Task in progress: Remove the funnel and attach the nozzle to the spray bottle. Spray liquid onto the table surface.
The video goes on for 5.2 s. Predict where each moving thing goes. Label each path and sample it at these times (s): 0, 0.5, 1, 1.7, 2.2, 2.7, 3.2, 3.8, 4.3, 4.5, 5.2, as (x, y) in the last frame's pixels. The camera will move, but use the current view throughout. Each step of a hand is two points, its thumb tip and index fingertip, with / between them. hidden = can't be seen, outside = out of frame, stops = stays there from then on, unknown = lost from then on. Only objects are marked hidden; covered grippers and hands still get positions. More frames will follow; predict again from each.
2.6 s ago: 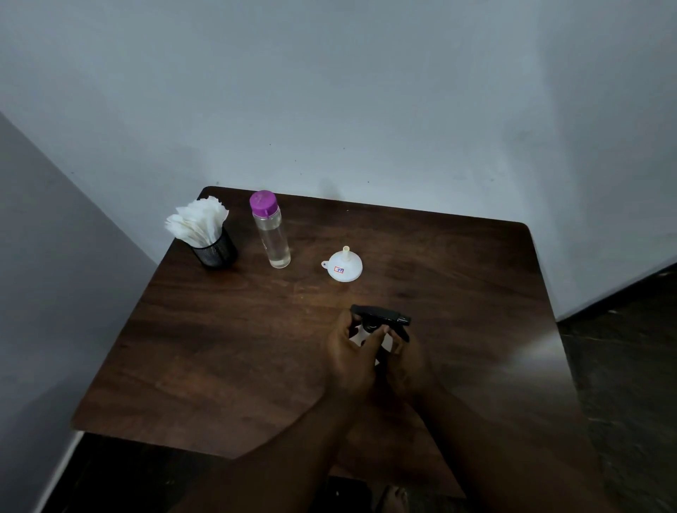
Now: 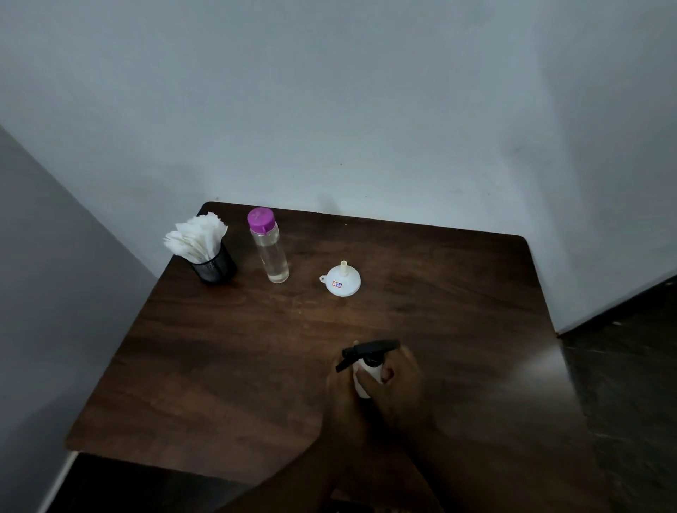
white spray bottle with black nozzle: (368, 377) (394, 386) hidden hidden hidden hidden hidden hidden hidden hidden hidden
right hand: (358, 370)/(375, 371) (373, 380)/(381, 359) unknown

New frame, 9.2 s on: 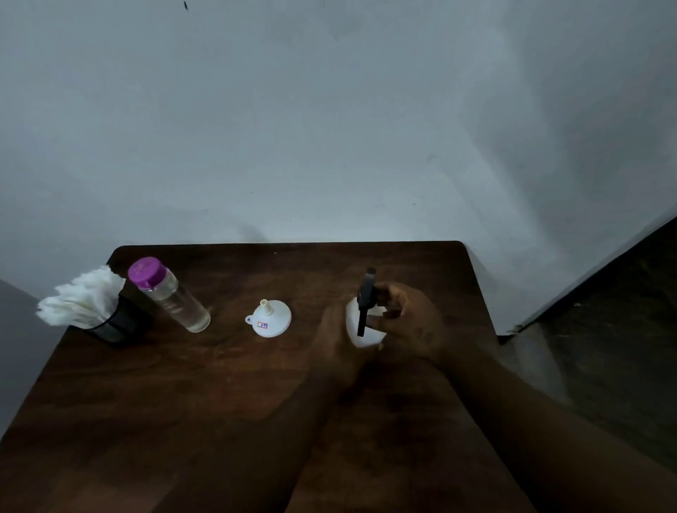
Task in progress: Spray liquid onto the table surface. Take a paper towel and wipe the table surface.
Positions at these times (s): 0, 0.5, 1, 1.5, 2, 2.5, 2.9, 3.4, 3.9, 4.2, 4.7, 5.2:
white spray bottle with black nozzle: (365, 319) (355, 301) stops
left hand: (381, 344)/(363, 308) (367, 310)/(343, 288) (366, 351)/(318, 299) (193, 385)/(179, 365) (42, 349)/(47, 351) (34, 334)/(27, 315) (36, 327)/(28, 317) (40, 323)/(27, 311) (37, 335)/(25, 325) (39, 333)/(26, 329) (56, 331)/(45, 319) (58, 324)/(67, 333)
right hand: (365, 321)/(365, 293) (353, 292)/(353, 275) (365, 322)/(376, 298) (208, 397)/(192, 395) (58, 346)/(62, 347) (61, 330)/(64, 328) (51, 330)/(59, 326) (56, 310)/(58, 314) (66, 315)/(57, 315) (26, 331)/(44, 325) (49, 321)/(56, 322) (41, 320)/(45, 323)

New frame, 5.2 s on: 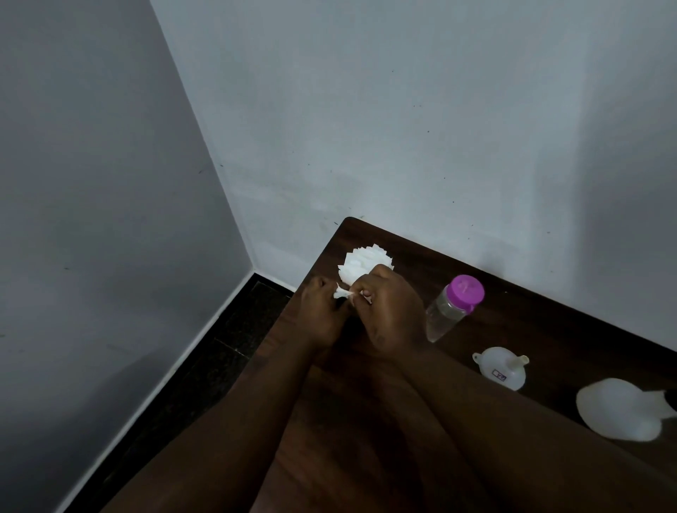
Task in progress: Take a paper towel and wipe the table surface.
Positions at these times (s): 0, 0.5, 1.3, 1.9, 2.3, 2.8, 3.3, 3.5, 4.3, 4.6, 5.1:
folded white paper towel: (349, 293) (366, 286) (378, 355) (410, 353) (458, 377) (538, 420) (646, 467) (676, 485) (633, 494) (579, 462) (489, 409)
left hand: (351, 297)/(344, 303) (353, 302)/(348, 295) (354, 363)/(352, 337) (410, 409)/(398, 384) (461, 425)/(462, 379) (544, 485)/(549, 422) outside/(655, 477) outside outside/(633, 491) (562, 502)/(571, 455) (469, 445)/(481, 403)
right hand: (354, 292)/(352, 295) (383, 276)/(385, 276) (398, 365)/(398, 349) (399, 414)/(407, 373) (446, 464)/(453, 414) (516, 500)/(524, 453) outside/(650, 480) outside outside outside/(571, 481) (477, 461)/(484, 422)

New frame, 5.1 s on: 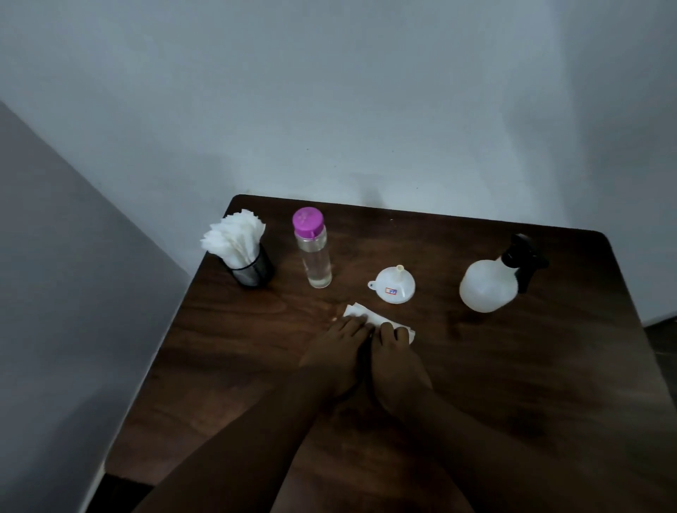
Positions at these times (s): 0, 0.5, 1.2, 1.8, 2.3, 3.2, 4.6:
folded white paper towel: (379, 322) (303, 308) (256, 318) (327, 332) (405, 336) (544, 346) (445, 359)
left hand: (366, 357)/(372, 319) (291, 341)/(296, 309) (264, 363)/(253, 332) (346, 378)/(331, 344) (427, 386)/(407, 350) (570, 402)/(549, 356) (428, 409)/(437, 359)
right hand: (376, 368)/(379, 335) (304, 346)/(308, 321) (266, 348)/(260, 328) (343, 360)/(333, 338) (420, 368)/(406, 337) (560, 403)/(552, 368) (445, 425)/(452, 396)

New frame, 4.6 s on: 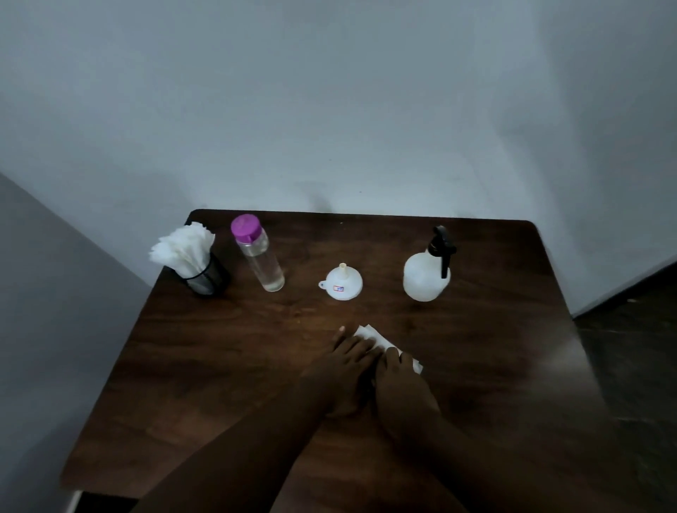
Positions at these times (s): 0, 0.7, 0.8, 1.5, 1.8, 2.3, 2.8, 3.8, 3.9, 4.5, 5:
folded white paper towel: (386, 346) (275, 325) (259, 323) (199, 330) (197, 339) (249, 351) (336, 346) (496, 344) (506, 348) (508, 378) (424, 382)
left hand: (370, 393)/(380, 347) (258, 367)/(270, 327) (242, 364)/(255, 326) (202, 369)/(194, 336) (221, 378)/(204, 353) (278, 391)/(259, 360) (382, 395)/(349, 358) (540, 409)/(509, 355) (546, 412)/(516, 358) (503, 432)/(500, 376) (406, 427)/(417, 382)
right hand: (386, 406)/(394, 379) (267, 373)/(268, 334) (252, 370)/(255, 333) (207, 360)/(207, 343) (209, 365)/(202, 345) (270, 376)/(253, 354) (356, 378)/(338, 351) (512, 389)/(497, 358) (517, 389)/(503, 357) (512, 448)/(513, 415) (408, 429)/(422, 398)

